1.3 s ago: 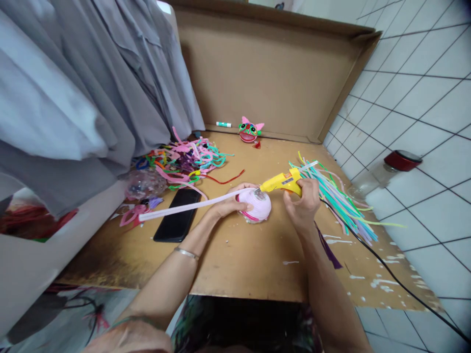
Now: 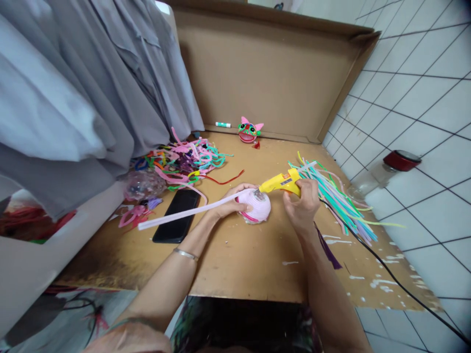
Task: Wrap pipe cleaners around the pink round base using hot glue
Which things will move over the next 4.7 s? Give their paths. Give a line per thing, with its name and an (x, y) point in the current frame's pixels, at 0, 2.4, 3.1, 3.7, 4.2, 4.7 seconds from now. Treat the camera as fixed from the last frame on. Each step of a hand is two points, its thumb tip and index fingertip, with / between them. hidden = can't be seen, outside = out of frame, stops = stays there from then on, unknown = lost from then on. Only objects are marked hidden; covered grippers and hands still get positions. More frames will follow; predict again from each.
yellow hot glue gun: (283, 182) (303, 195) stops
long pale pink pipe cleaner: (191, 212) (251, 210) (325, 227) (319, 240) (316, 243) (313, 247)
right hand: (289, 192)/(291, 185) (258, 191)/(251, 191) (269, 199)/(267, 202) (269, 202)/(263, 203) (267, 205)/(260, 204) (266, 205)/(259, 204)

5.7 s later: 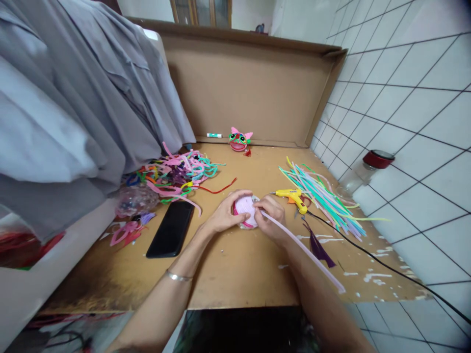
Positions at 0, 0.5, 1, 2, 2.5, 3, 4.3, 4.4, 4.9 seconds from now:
long pale pink pipe cleaner: (303, 246) (300, 253) (301, 253) (294, 258) stops

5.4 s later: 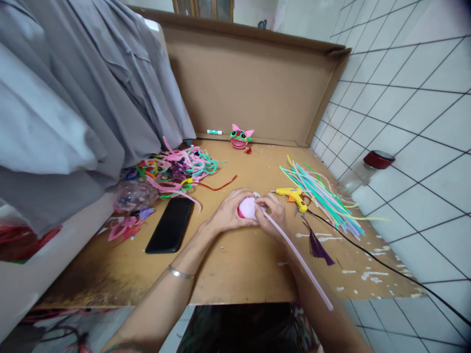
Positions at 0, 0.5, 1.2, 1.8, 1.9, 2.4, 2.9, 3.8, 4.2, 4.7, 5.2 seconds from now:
long pale pink pipe cleaner: (299, 254) (284, 257) (285, 256) (259, 256) (262, 256) (249, 256) (283, 253) (302, 230) (304, 228) (303, 231) (303, 234)
left hand: (257, 225)/(255, 199) (253, 216)/(254, 197) (251, 216)/(253, 197) (250, 217)/(252, 198) (249, 217)/(252, 198) (251, 217)/(252, 198) (251, 219)/(254, 200) (251, 219)/(253, 199) (252, 219)/(252, 199) (252, 218)/(253, 199) (255, 221)/(252, 200)

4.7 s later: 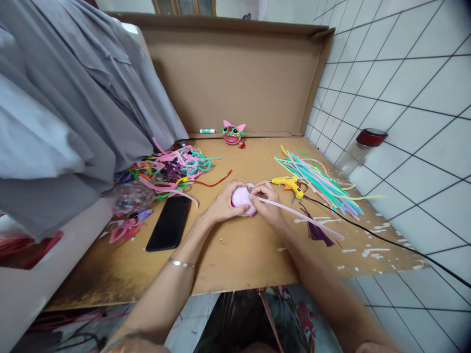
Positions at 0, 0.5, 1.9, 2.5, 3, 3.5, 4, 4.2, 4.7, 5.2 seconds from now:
yellow hot glue gun: (289, 183) (289, 183) (289, 183) (289, 183) (289, 183) (289, 183) (289, 183) (284, 181) (286, 175) (266, 170)
long pale pink pipe cleaner: (298, 214) (298, 217) (271, 243) (300, 176) (246, 139) (279, 155) (243, 163) (247, 173) (239, 168) (230, 169)
left hand: (248, 208)/(247, 189) (251, 211)/(247, 190) (248, 207)/(246, 188) (253, 212)/(252, 192) (250, 207)/(247, 187) (248, 204)/(245, 187) (247, 201)/(240, 184) stops
right hand: (251, 196)/(252, 199) (249, 197)/(250, 199) (250, 198)/(247, 189) (249, 192)/(246, 195) (243, 185)/(246, 191) (243, 185)/(242, 188) (264, 178)/(265, 176) (282, 181)/(293, 178) (285, 180)/(293, 178) (269, 178)/(273, 171)

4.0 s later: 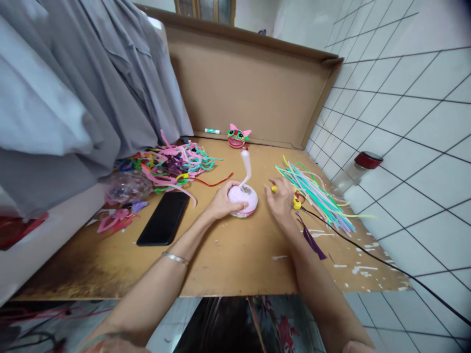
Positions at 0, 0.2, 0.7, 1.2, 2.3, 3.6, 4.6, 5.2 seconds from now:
yellow hot glue gun: (292, 198) (284, 191) (286, 185) (269, 178) (267, 178) (268, 178) (269, 178) (280, 175)
long pale pink pipe cleaner: (248, 168) (250, 178) (243, 172) (234, 172) (244, 168) (253, 181) (253, 179) (246, 177)
right hand: (265, 185)/(266, 183) (281, 190)/(292, 189) (285, 190)/(292, 188) (270, 185)/(275, 180) (271, 187)/(275, 180) (270, 186)/(275, 181) (272, 187)/(276, 181) (277, 183)/(280, 184)

